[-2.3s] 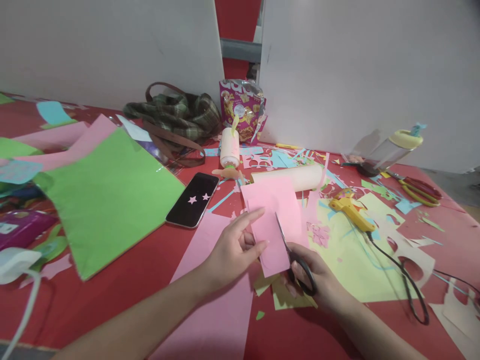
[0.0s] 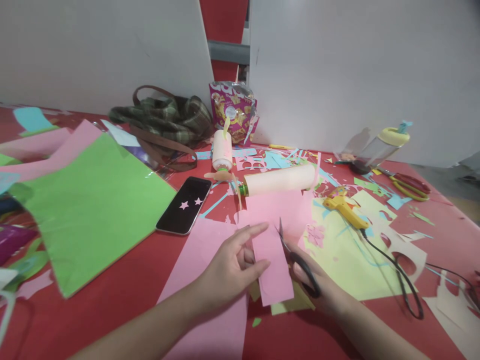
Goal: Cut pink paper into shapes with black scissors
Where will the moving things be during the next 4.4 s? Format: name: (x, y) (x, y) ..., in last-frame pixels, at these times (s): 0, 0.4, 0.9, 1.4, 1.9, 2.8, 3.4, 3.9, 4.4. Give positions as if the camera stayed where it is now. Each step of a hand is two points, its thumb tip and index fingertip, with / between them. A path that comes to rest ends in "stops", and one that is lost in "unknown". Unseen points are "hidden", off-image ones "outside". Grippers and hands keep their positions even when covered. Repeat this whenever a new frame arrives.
right hand: (292, 264)/(271, 240) (290, 261)/(271, 239) (288, 260)/(271, 244) (284, 261)/(272, 247) (282, 262)/(269, 249) (281, 261)/(270, 248) (282, 260)/(269, 248) (289, 258)/(271, 257) (300, 252)/(277, 252)

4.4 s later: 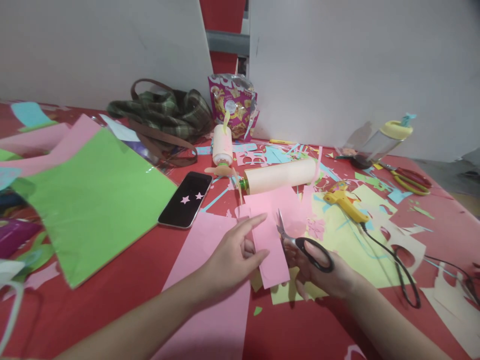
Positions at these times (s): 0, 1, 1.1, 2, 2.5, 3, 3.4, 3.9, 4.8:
black scissors: (293, 243) (295, 242) (295, 242) (293, 243) (292, 241) (292, 242) (294, 241) (298, 230) (318, 225)
folded pink paper piece: (269, 238) (274, 248) (275, 249) (277, 252) stops
left hand: (267, 249)/(264, 217) (272, 260)/(272, 228) (272, 262)/(273, 228) (274, 268)/(276, 232) (274, 266)/(275, 232) (274, 265)/(275, 231) (274, 269)/(278, 234) (275, 271)/(280, 235) (262, 254)/(276, 256)
right hand: (301, 244)/(278, 244) (296, 249)/(278, 232) (296, 249)/(279, 231) (292, 247)/(280, 234) (287, 245)/(278, 239) (287, 247)/(280, 239) (289, 242)/(283, 238) (293, 235)/(291, 229) (298, 237)/(307, 221)

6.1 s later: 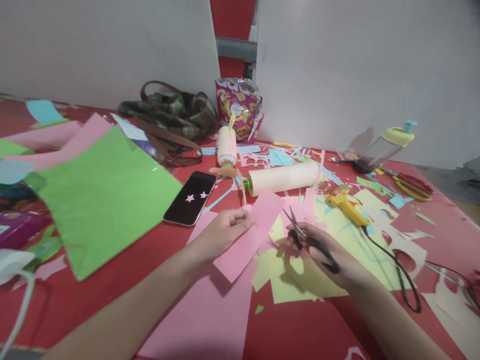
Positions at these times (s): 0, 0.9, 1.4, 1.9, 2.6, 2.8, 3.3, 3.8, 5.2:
black scissors: (303, 237) (297, 250) stops
folded pink paper piece: (250, 237) (249, 249) (249, 250) (247, 250) (244, 250) (244, 250) (243, 250) (243, 250) (248, 258)
left hand: (257, 221)/(254, 230) (259, 232)/(245, 242) (258, 233)/(244, 242) (258, 233)/(242, 242) (256, 231)/(244, 242) (255, 231)/(243, 243) (256, 231)/(244, 243) (255, 231)/(244, 243) (261, 240)/(244, 248)
right hand: (307, 252)/(294, 232) (305, 258)/(292, 257) (302, 258)/(292, 258) (304, 260)/(290, 259) (300, 259)/(292, 263) (300, 260)/(292, 263) (300, 262)/(292, 262) (299, 260)/(291, 260) (301, 262)/(288, 264)

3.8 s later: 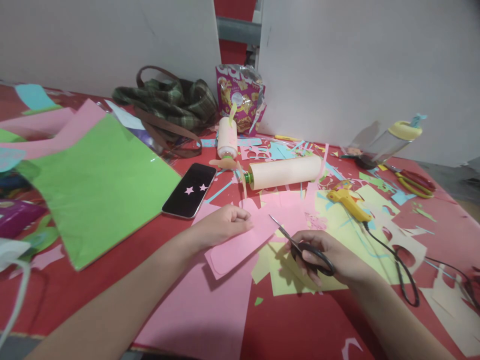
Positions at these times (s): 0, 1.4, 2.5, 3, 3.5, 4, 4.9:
black scissors: (298, 246) (297, 247) (297, 246) (303, 229) (295, 243) (317, 221) (324, 222)
folded pink paper piece: (243, 243) (249, 251) (251, 252) (251, 262) (257, 287) (281, 233) (279, 223)
left hand: (256, 225)/(244, 237) (262, 234)/(244, 242) (263, 235)/(247, 244) (267, 242)/(248, 248) (273, 267)/(255, 271) unknown
right hand: (300, 254)/(291, 254) (303, 256)/(289, 258) (297, 255)/(290, 256) (307, 242)/(294, 229) (284, 266)/(286, 244) (301, 233)/(307, 220) (302, 228)/(314, 217)

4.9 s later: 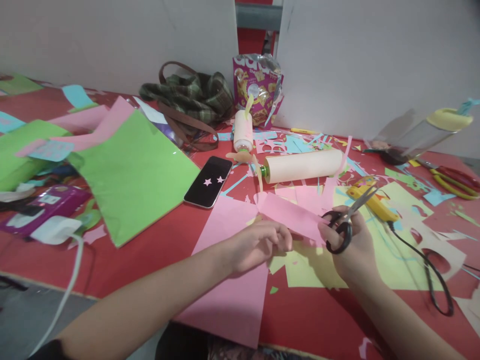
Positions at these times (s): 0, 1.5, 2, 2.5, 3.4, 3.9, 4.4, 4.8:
black scissors: (345, 218) (317, 240) (281, 299) (278, 310) (332, 264) (341, 213) stops
folded pink paper piece: (296, 217) (273, 213) (287, 205) (291, 201) (299, 195) (305, 195) (306, 196) (310, 194)
left hand: (277, 247)/(289, 246) (274, 216)/(280, 211) (294, 203)/(294, 202) unknown
right hand: (320, 223)/(334, 213) (300, 248)/(311, 222) (283, 304)/(265, 283) (281, 306)/(273, 293) (305, 260)/(319, 240) (319, 218)/(336, 206) stops

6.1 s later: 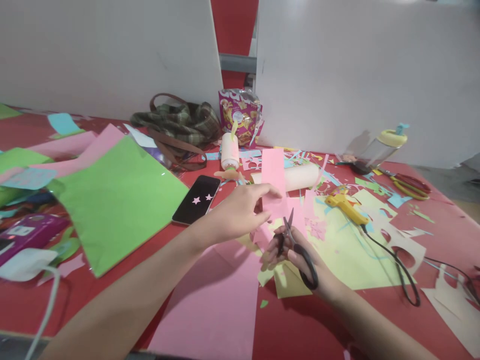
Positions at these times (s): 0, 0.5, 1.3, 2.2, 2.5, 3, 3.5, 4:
right hand: (288, 254)/(280, 238) (288, 247)/(281, 237) (288, 245)/(283, 241) (286, 243)/(282, 240) (284, 244)/(281, 239) (281, 246)/(283, 241) stops

